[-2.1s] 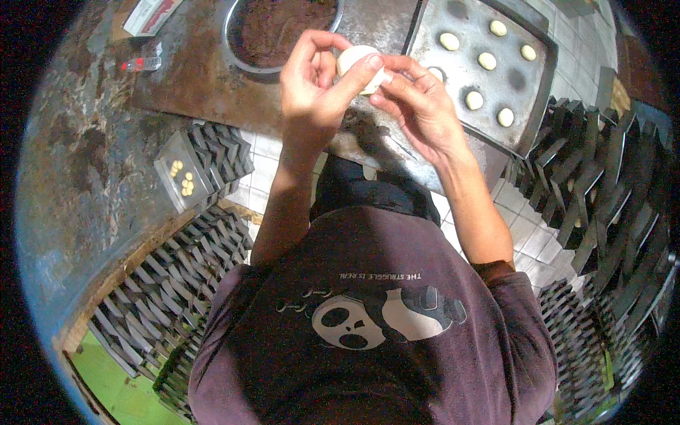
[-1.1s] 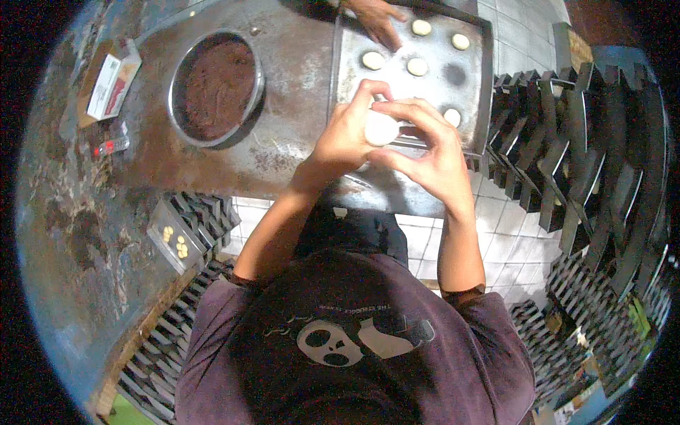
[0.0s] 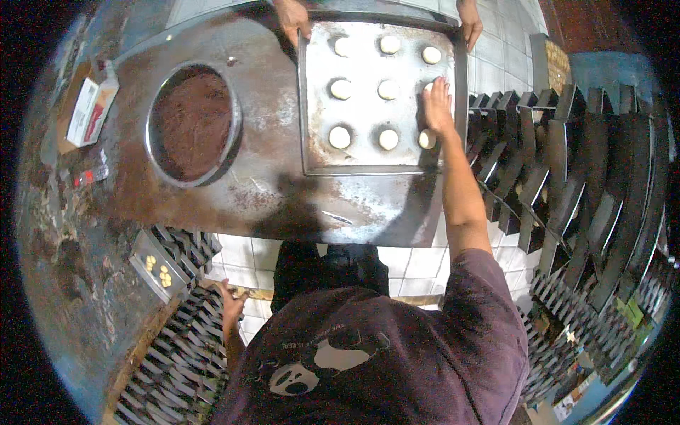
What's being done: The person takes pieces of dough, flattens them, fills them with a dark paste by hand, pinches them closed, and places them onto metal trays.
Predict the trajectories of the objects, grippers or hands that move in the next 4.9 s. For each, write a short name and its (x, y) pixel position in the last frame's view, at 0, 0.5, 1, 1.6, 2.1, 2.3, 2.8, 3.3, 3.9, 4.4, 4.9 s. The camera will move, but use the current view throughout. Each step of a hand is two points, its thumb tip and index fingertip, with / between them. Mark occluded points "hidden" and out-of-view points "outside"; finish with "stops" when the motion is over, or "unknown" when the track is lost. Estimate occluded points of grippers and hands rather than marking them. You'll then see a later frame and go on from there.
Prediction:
stack of square metal trays: (159, 267) (159, 267) (159, 267) (159, 267) (193, 230) (204, 226) (204, 227) (224, 223) (294, 154) (368, 107) (377, 97)
pale dough ball: hidden hidden (203, 239) (203, 239) (229, 227) (237, 226) (236, 226) (270, 245) (268, 201) (337, 128) (348, 114)
pale dough ball: hidden hidden (191, 228) (191, 228) (215, 212) (224, 209) (222, 210) (250, 213) (296, 136) (403, 108) (410, 100)
left hand: (249, 292)/(227, 277) (312, 317)/(301, 314) (313, 312)/(312, 308) (254, 288)/(259, 283) (257, 259)/(258, 251) (258, 254)/(259, 246) (255, 253)/(256, 247) (292, 252)/(295, 248) (287, 238)/(287, 233) (277, 145)/(280, 139) (275, 102)/(280, 99)
right hand: (424, 90)/(440, 78) (448, 135)/(425, 137) (262, 241)/(258, 233) (263, 179)/(267, 176) (239, 114)/(243, 110) (243, 109)/(247, 106) (249, 103)/(253, 100) (273, 147)/(276, 147) (385, 112)/(377, 111) (457, 180)/(451, 176) (457, 136)/(450, 134)

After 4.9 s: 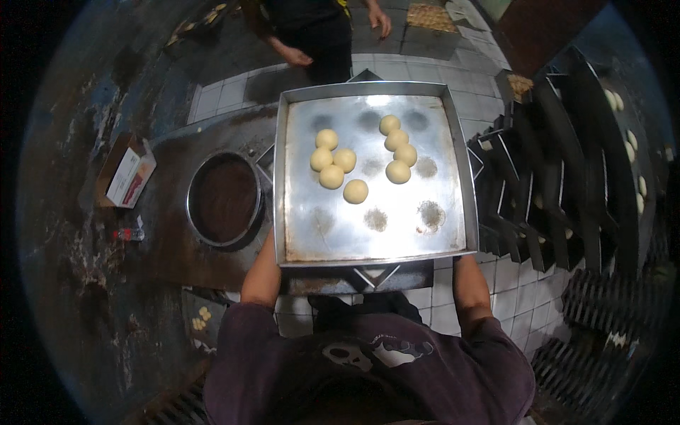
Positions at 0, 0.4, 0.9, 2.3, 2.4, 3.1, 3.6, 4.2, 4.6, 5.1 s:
pale dough ball: (356, 191) (357, 199) (370, 179) (263, 270) (261, 270) (221, 275) (226, 257) (233, 244) (247, 257) (242, 255)
small metal spoon: hidden hidden hidden hidden hidden (238, 227) (221, 240) (246, 259) (266, 272) (291, 287)
left hand: (299, 185)/(302, 183) (270, 211)/(276, 207) (237, 238)/(238, 227) (255, 293)/(243, 265) (248, 287)/(234, 263) (210, 278)/(206, 275) (214, 267)/(208, 260) (217, 257)/(215, 251) (221, 290)/(226, 269) (195, 276)/(206, 267)
right hand: (447, 195)/(442, 196) (499, 203)/(494, 195) (365, 196)/(360, 188) (357, 279)/(360, 273) (363, 279)/(365, 271) (252, 223)/(243, 216) (235, 236)/(235, 234) (303, 273)/(307, 266) (205, 286)/(206, 267) (192, 295)/(179, 270)

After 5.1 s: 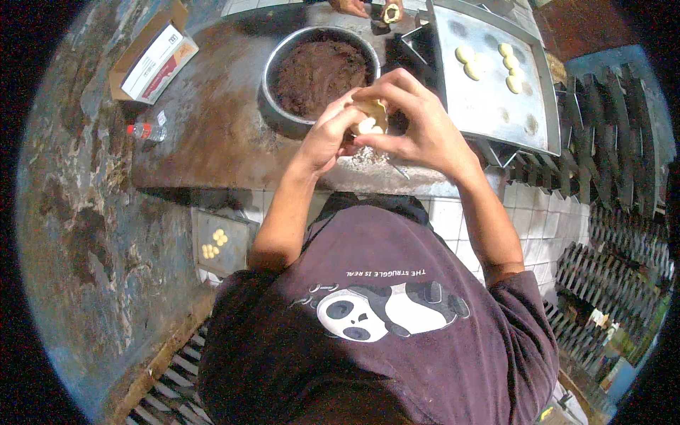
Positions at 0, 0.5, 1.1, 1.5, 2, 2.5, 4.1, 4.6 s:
pale dough ball: (369, 120) (427, 119) (534, 112) (523, 103) (477, 95) (478, 95) (468, 99) (468, 99)
left hand: (364, 113)/(376, 106) (421, 103)/(425, 96) (558, 127)/(553, 103) (526, 107)/(524, 72) (466, 105)/(464, 76) (482, 125)/(471, 121) unknown
right hand: (367, 135)/(364, 92) (425, 137)/(427, 90) (518, 113)/(514, 93) (518, 132)/(511, 127) (483, 107)/(472, 87) (481, 100)/(473, 85) (529, 405)/outside (501, 413)/outside

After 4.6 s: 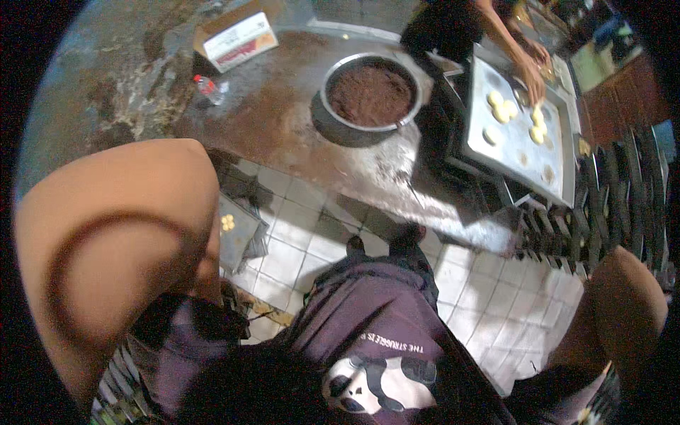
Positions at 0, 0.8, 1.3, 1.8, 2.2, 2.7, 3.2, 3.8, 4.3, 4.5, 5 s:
pale dough ball: (538, 135) (536, 137) (529, 130) (505, 111) (432, 122) (320, 118) (283, 113) (322, 112) (347, 112) (368, 123) (453, 144)
small metal spoon: hidden (482, 173) hidden hidden hidden hidden (394, 121) (375, 122) (388, 140) hidden hidden
right hand: (501, 397)/(468, 392) (535, 148)/(536, 137) (537, 129)/(531, 129) (511, 93)/(508, 98) (448, 86)/(434, 102) (410, 189)/(411, 185) (408, 117)/(396, 112) (387, 112)/(380, 112) (401, 154)/(392, 132) (416, 188)/(419, 180) (463, 145)/(462, 134)

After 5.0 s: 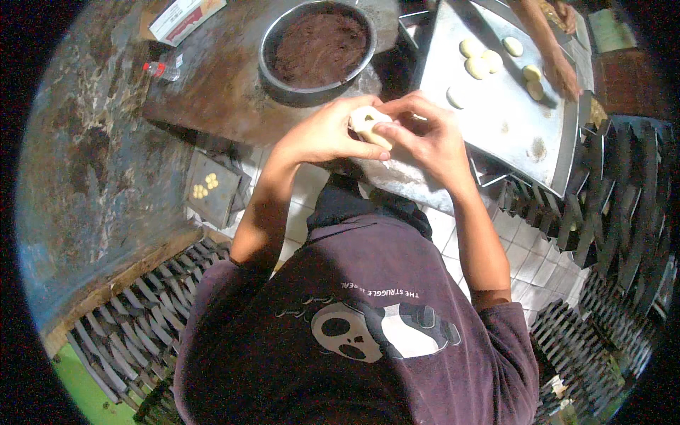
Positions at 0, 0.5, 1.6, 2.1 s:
pale dough ball: (372, 125) (441, 131) (513, 121) (523, 124)
left hand: (383, 153)/(385, 125) (432, 123)/(443, 114) (544, 143)/(543, 113) (529, 137)/(527, 94)
right hand: (382, 128)/(385, 110) (439, 154)/(445, 103) (498, 121)/(510, 100) (525, 139)/(529, 104)

